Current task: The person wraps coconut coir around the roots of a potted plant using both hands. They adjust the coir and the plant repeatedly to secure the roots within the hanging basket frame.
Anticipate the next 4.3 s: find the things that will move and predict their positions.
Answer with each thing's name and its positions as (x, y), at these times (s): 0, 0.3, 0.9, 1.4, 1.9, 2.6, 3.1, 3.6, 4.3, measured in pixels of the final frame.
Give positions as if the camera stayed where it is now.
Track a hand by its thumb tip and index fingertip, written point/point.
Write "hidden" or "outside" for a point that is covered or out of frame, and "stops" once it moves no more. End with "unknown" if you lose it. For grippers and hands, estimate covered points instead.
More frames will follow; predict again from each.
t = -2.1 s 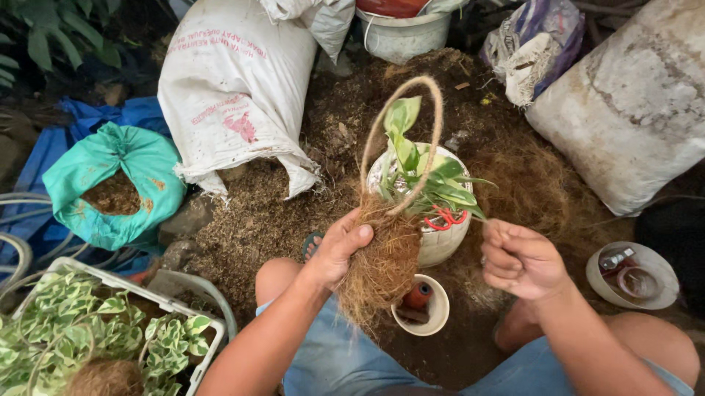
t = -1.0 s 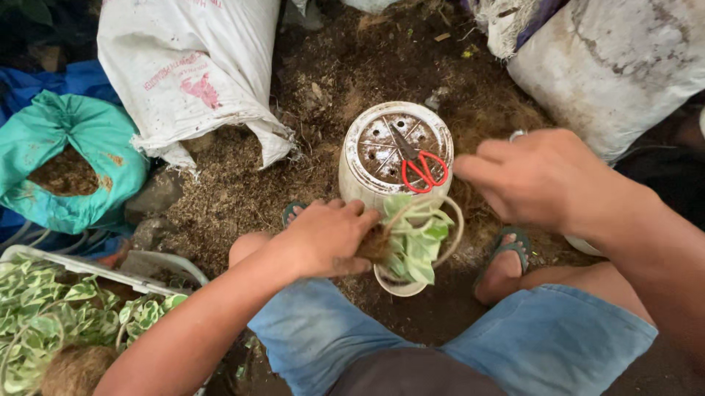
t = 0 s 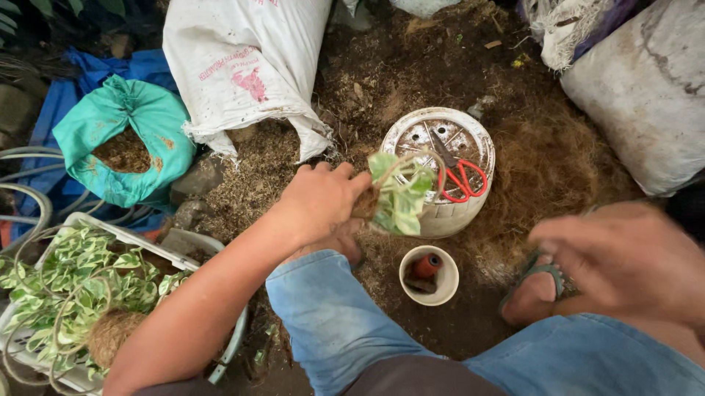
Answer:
variegated plant with coir root ball and rope hoop: (388, 196) (388, 150) (371, 166) (369, 183) (362, 149) (361, 117) (417, 97) (425, 154) (413, 130)
left hand: (357, 231)/(364, 181) (362, 195)/(351, 151) (349, 193)/(348, 164) (331, 202)/(386, 184) (373, 183)/(350, 149) (375, 150)/(363, 123) (433, 132)/(412, 111) (431, 167)/(414, 162) (420, 141)/(400, 138)
right hand: (546, 256)/(533, 240) (482, 308)/(469, 292) (471, 240)/(462, 238) (456, 217)/(449, 212) (381, 288)/(375, 285) (436, 271)/(436, 245) (587, 229)/(587, 239) (560, 216)/(569, 219) (571, 190)/(599, 182)

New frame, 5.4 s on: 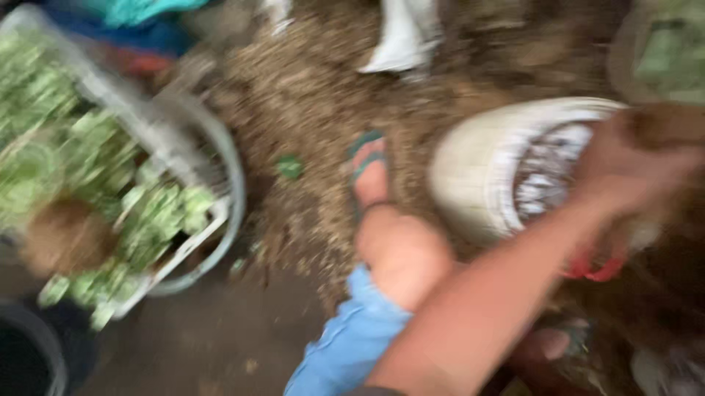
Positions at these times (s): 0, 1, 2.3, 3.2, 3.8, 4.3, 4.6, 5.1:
variegated plant with coir root ball and rope hoop: (664, 116) (512, 91) (536, 88) (577, 93) stops
bunch of brown coconut coir: hidden (608, 213) (693, 235) (680, 229) (702, 218) (699, 175) outside outside
left hand: (682, 158)/(656, 132) (522, 104)/(479, 98) (534, 112)/(472, 85) (667, 213)/(663, 191) (669, 171)/(651, 148) outside/(685, 146) outside outside
right hand: (609, 222)/(618, 228) (611, 245)/(623, 245) outside outside outside (686, 208)/(698, 174) outside outside

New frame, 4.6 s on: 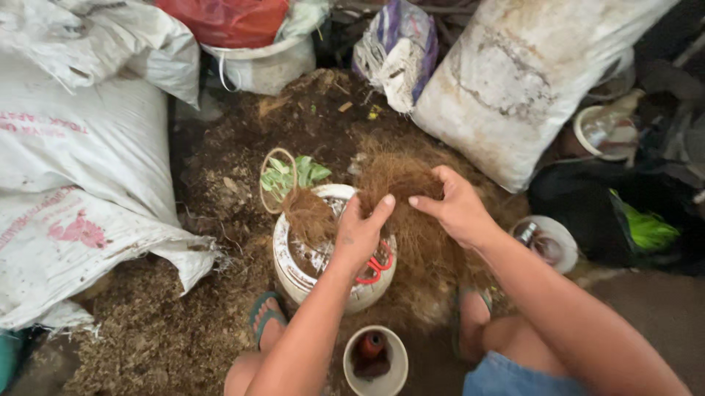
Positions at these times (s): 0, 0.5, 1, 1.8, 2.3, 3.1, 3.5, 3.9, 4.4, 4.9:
bunch of brown coconut coir: (402, 187) (412, 187) (417, 204) (435, 212) (462, 186) (424, 192) (424, 192) (424, 192) (424, 192) (429, 187)
left hand: (388, 197)/(386, 191) (394, 189)/(389, 179) (374, 208)/(358, 198) (380, 215)/(370, 204) (397, 223)/(385, 210) (355, 239)/(344, 218) (355, 238)/(344, 219) (350, 241)/(337, 221) (347, 251)/(331, 231) (349, 244)/(335, 227)
right hand: (412, 198)/(415, 177) (420, 205)/(414, 186) (440, 194)/(462, 182) (472, 192)/(478, 186) (514, 151)/(509, 135) (463, 239)/(471, 239) (395, 269)/(402, 256) (430, 214)/(436, 220) (448, 208)/(451, 189) (462, 183)/(466, 181)

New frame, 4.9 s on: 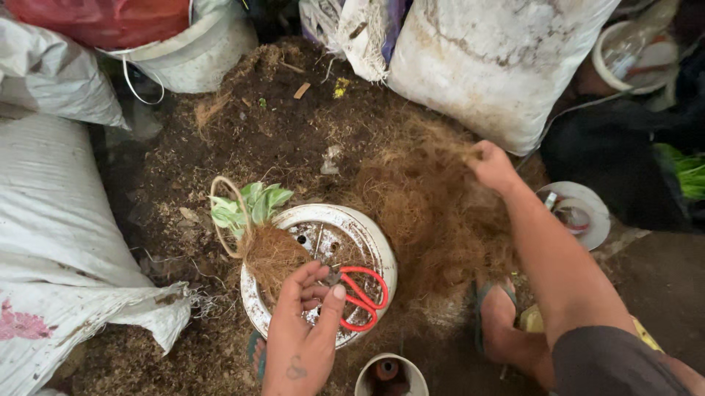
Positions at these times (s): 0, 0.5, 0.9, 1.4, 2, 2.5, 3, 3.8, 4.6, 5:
bunch of brown coconut coir: (430, 192) (459, 201) (432, 261) hidden hidden hidden outside outside (414, 381) (395, 371)
left hand: (340, 293)/(320, 266) (332, 292)/(313, 264) (387, 270)/(365, 243) (363, 216)/(364, 223) (416, 297)/(410, 294) (387, 288)/(378, 271) (400, 229)/(374, 212) (421, 281)/(393, 226) (400, 240)/(399, 221) (351, 231)/(374, 225)
right hand: (466, 158)/(470, 154) (493, 168)/(491, 147) (473, 187)/(466, 160) (553, 183)/(545, 147) (572, 163)/(564, 130) (498, 214)/(492, 177) (447, 240)/(422, 230) (435, 222)/(413, 205) (418, 279)/(404, 265) (411, 286)/(389, 265)

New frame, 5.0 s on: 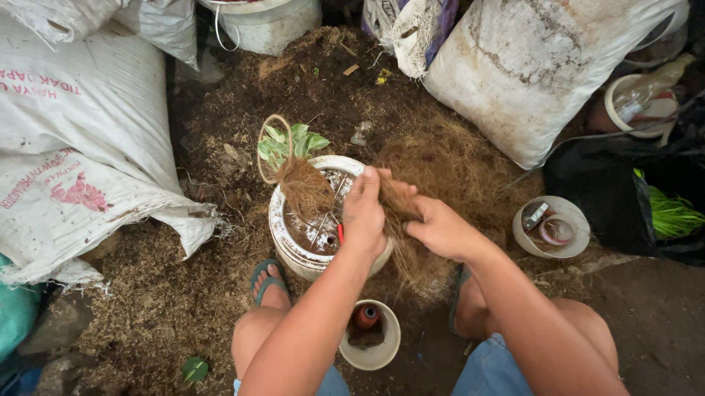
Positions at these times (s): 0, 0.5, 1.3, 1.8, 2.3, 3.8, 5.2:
bunch of brown coconut coir: (398, 207) (413, 197) (400, 174) (402, 178) (425, 186) (376, 225) (405, 216)
left hand: (371, 169)/(390, 171) (410, 220)/(390, 167) (388, 180)/(389, 178) (389, 184)/(388, 173) (430, 223)/(411, 175) (328, 167)/(348, 183) (371, 229)/(367, 216)
right hand: (410, 228)/(394, 210) (424, 221)/(412, 199) (415, 183)/(409, 168) (413, 191)/(412, 167) (426, 184)/(420, 167) (385, 238)/(381, 234) (428, 232)/(443, 229)

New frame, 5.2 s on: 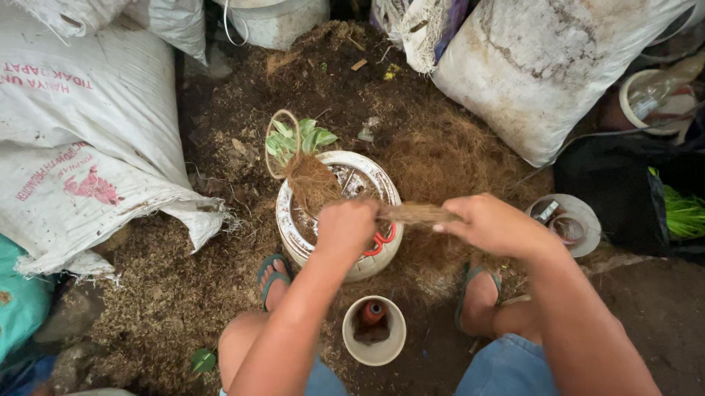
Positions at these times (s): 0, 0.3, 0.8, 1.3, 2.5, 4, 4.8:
variegated plant with coir root ball and rope hoop: (303, 161) (303, 161) (303, 161) (303, 161) (303, 161) (303, 161) (319, 128)
bunch of brown coconut coir: (411, 213) (423, 236) (411, 216) (383, 184) (435, 218) (423, 193) (428, 176)
left hand: (377, 226)/(373, 214) (418, 261)/(415, 196) (384, 230)/(378, 225) (394, 208)/(383, 225) (440, 258)/(429, 254) (356, 163)/(348, 159) (347, 172)/(315, 161)
right hand: (434, 231)/(449, 228) (421, 243)/(423, 236) (440, 218)/(436, 217) (487, 168)/(514, 138) (421, 234)/(404, 231) (430, 196)/(425, 201) (433, 187)/(425, 194)

